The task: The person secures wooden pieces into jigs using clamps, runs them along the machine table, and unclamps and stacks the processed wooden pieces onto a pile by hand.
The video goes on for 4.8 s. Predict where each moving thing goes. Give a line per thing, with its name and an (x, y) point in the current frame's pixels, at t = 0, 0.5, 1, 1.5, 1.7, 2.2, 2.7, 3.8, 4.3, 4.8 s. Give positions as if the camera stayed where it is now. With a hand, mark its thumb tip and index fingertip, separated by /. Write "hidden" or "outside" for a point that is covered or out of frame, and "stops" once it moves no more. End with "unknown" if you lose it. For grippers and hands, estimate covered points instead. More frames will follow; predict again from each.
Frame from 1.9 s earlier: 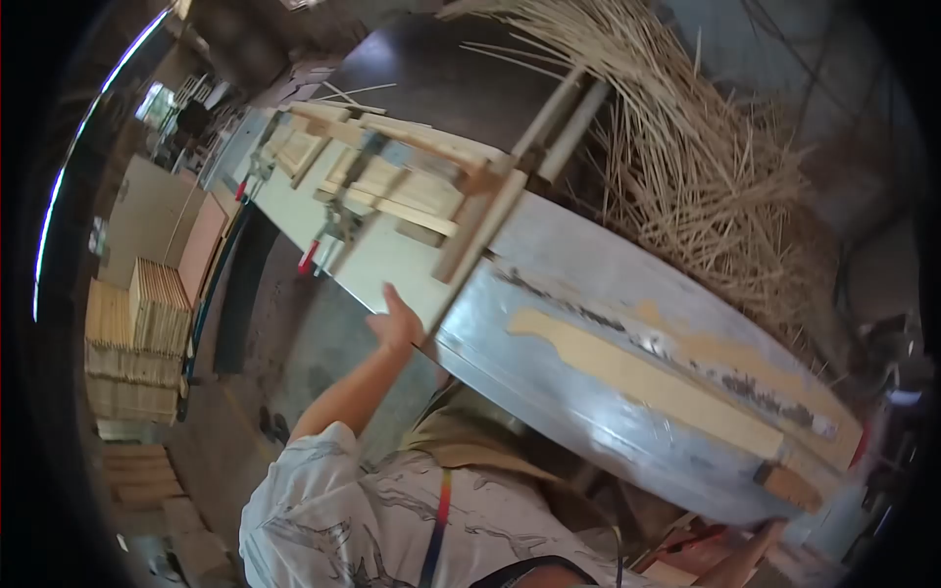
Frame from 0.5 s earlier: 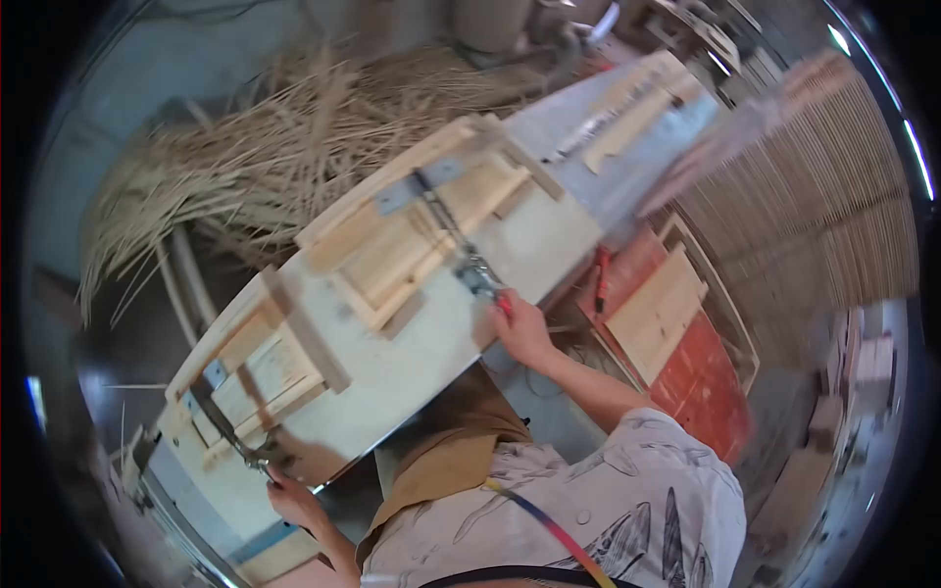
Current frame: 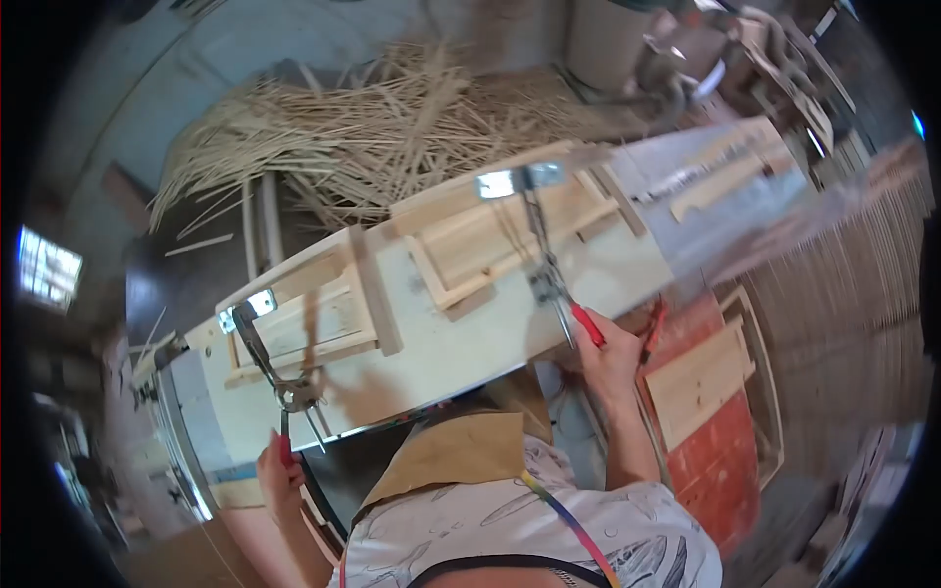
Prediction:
pine frame panel: (301, 320) (301, 320) (279, 331) (76, 414) (173, 556) outside outside stops
pine frame panel: (507, 228) (507, 228) (507, 228) (507, 228) (507, 228) (507, 228) (507, 228) (506, 175) (218, 71) (254, 299)
left hand: (275, 431)/(291, 443) (254, 453)/(257, 433) (284, 522)/(289, 514) (370, 582)/(370, 572) outside outside outside (444, 173)/(432, 168) (164, 156)/(167, 162) (256, 416)/(244, 416)
right hand: (589, 324)/(593, 306) (377, 230)/(373, 172) (276, 272)/(276, 255) (65, 380)/(66, 357) (150, 546)/(137, 523) outside outside (671, 337)/(672, 312) outside (243, 264)/(236, 252)

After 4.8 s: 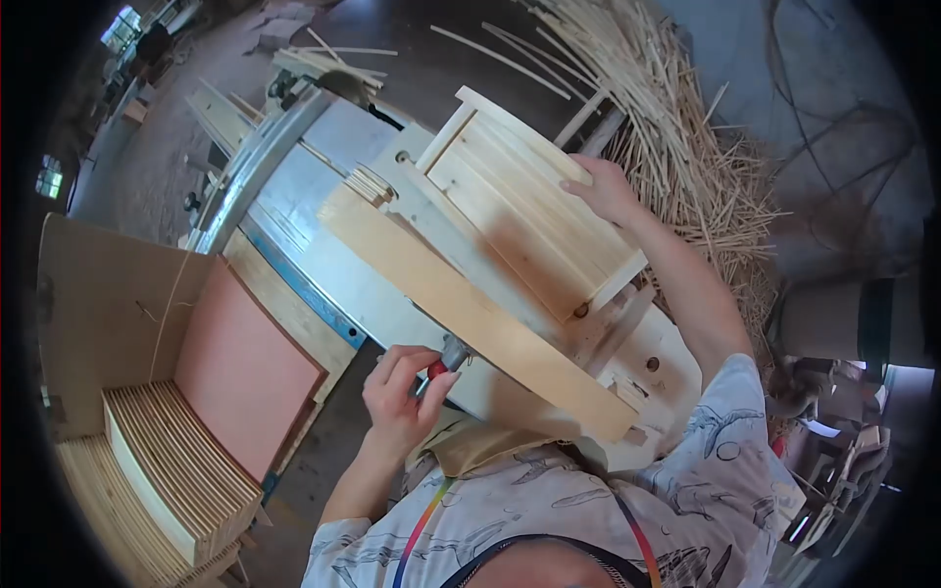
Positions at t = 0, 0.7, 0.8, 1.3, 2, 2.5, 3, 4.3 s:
pine frame panel: (529, 206) (540, 276) stops
pine frame panel: hidden hidden hidden (612, 565) outside (815, 300) (703, 373) (687, 386)
red-handled toggle clamp with wooden bar: (453, 353) (460, 318) (462, 320) (468, 339) stops
red-handled toggle clamp with wooden bar: (684, 481) (684, 481) (684, 481) (684, 481) (684, 481) (684, 481) (687, 496) (664, 465)
left hand: (458, 376)/(444, 360) (478, 366)/(454, 361) (473, 361)/(452, 360) (476, 319)/(447, 288) (844, 458)/(823, 460) (804, 268)/(803, 244) (722, 354)/(724, 341) (659, 439)/(659, 431)
right hand: (572, 185)/(574, 159) (688, 301)/(692, 266) (790, 370)/(800, 347) (573, 555)/(586, 568) outside (712, 535)/(722, 540) (706, 507)/(705, 517) (718, 501)/(715, 500)

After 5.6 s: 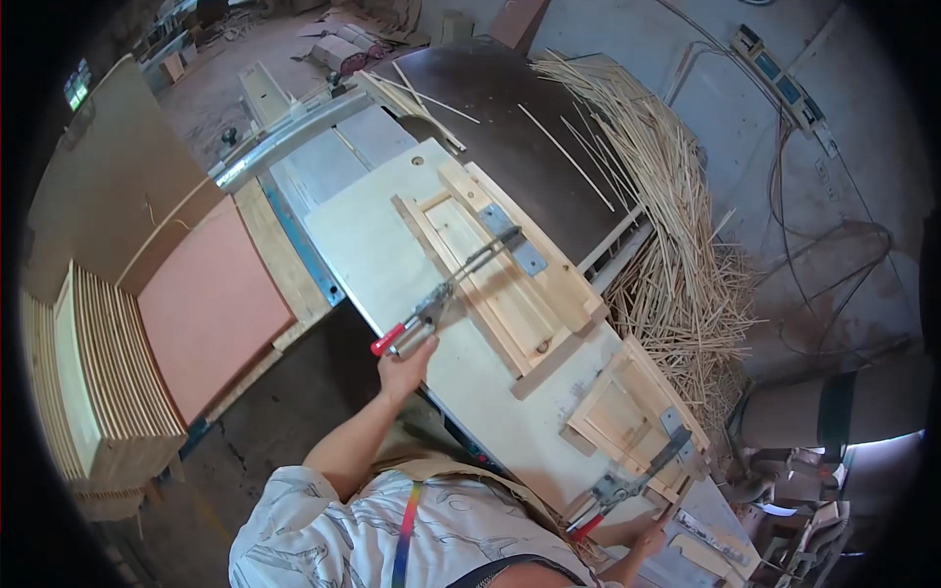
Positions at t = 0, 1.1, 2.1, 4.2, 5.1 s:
red-handled toggle clamp with wooden bar: (434, 301) (434, 301) (434, 301) (434, 301) (663, 549)
red-handled toggle clamp with wooden bar: (615, 490) (615, 490) (615, 490) (615, 490) (718, 571)
pale plywood jig board: (537, 404) (557, 429) (582, 448) (701, 568) (660, 539)
aluminium sliding saw table: (698, 544) (685, 531) (697, 528) (756, 570) (485, 435)
left hand: (440, 342)/(427, 335) (628, 533)/(600, 536) (647, 540)/(615, 546) outside (648, 562)/(632, 572)
right hand: (673, 513)/(662, 531) outside (725, 581)/(723, 584) outside outside

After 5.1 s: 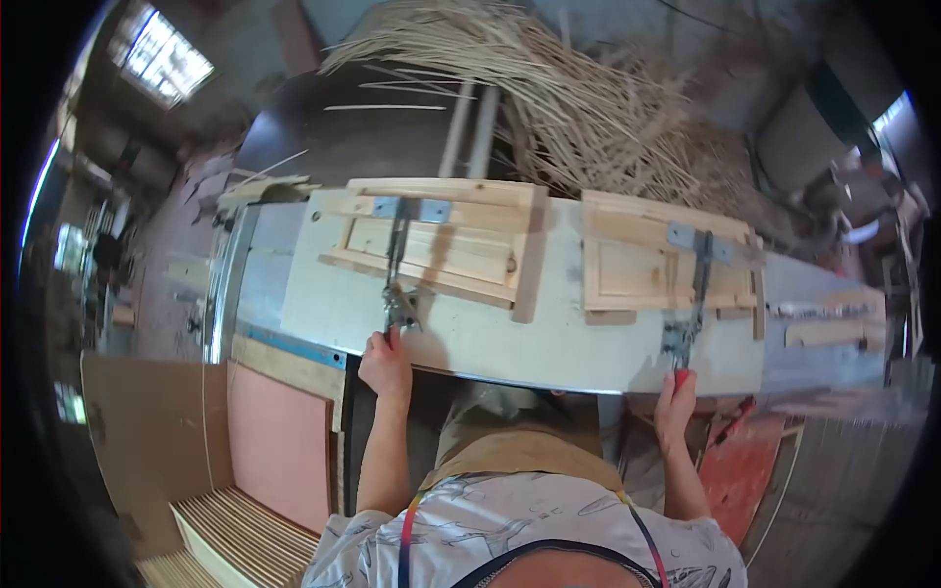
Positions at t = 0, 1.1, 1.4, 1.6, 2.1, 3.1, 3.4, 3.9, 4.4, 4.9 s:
pine frame panel: (438, 243) (438, 243) (438, 243) (413, 226) (113, 210) (243, 578) (250, 579) (210, 560) stops
pine frame panel: (665, 260) (665, 260) (665, 260) (665, 260) (665, 260) (665, 260) (665, 260) (665, 260) (665, 260) (674, 220)
red-handled toggle clamp with wooden bar: (681, 338) (694, 317) stops
left hand: (403, 327)/(394, 344) (306, 343)/(314, 330) (320, 395)/(331, 389) (295, 439)/(304, 436) (336, 536)/(341, 526) outside outside (285, 525)/(288, 520) (631, 133)/(613, 122) (668, 177)/(654, 161)
right hand: (680, 373)/(685, 374) (706, 191)/(723, 149) (457, 156)/(461, 131) (450, 179)/(450, 166) (127, 83)/(153, 58) (221, 568)/(225, 563) (223, 569)/(228, 560) (340, 493)/(339, 475) (683, 416)/(688, 395) (831, 334)/(838, 316)

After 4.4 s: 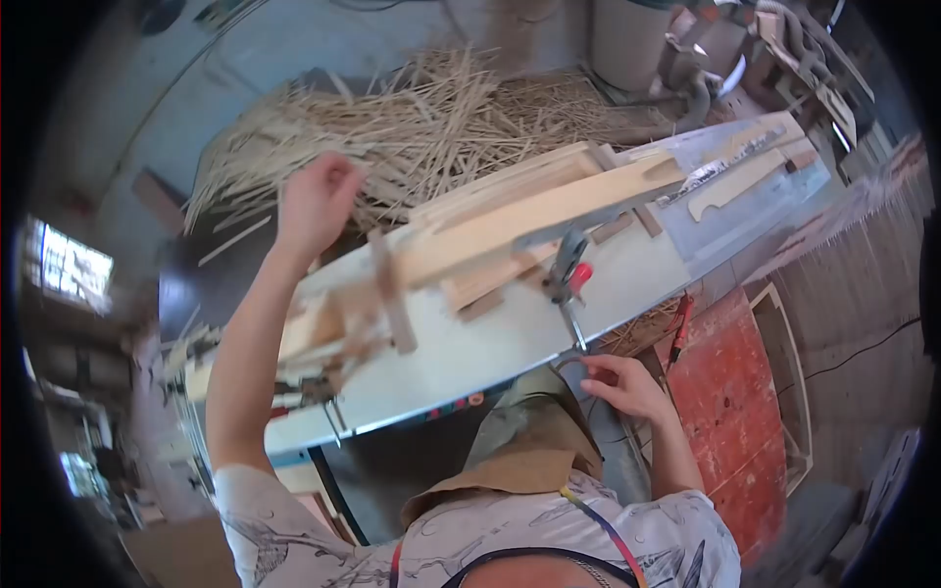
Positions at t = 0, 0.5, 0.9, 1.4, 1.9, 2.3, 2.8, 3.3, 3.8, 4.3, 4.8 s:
pine frame panel: (507, 228) (521, 192) (247, 90) (276, 307) (325, 314) (299, 325) (313, 319) (313, 319) (313, 319) hidden hidden
red-handled toggle clamp with wooden bar: (309, 391) (309, 391) (309, 391) (295, 402) (289, 380) (316, 391) (312, 387) (327, 438) hidden hidden hidden
left hand: (367, 187)/(357, 185) (475, 176)/(459, 168) (221, 130)/(219, 141) (266, 411)/(259, 409) (279, 428)/(274, 423) (333, 396)/(333, 413) (332, 397)/(331, 414) (421, 436)/(401, 408) (641, 545)/(647, 529) (686, 587)/(697, 577) outside
right hand: (594, 389)/(593, 364) (713, 222)/(715, 196) (313, 29)/(338, 21) (275, 263)/(264, 251) (319, 280)/(311, 274) (290, 270)/(289, 241) (532, 364)/(523, 322) (553, 534)/(549, 539) (592, 575)/(586, 572) outside outside

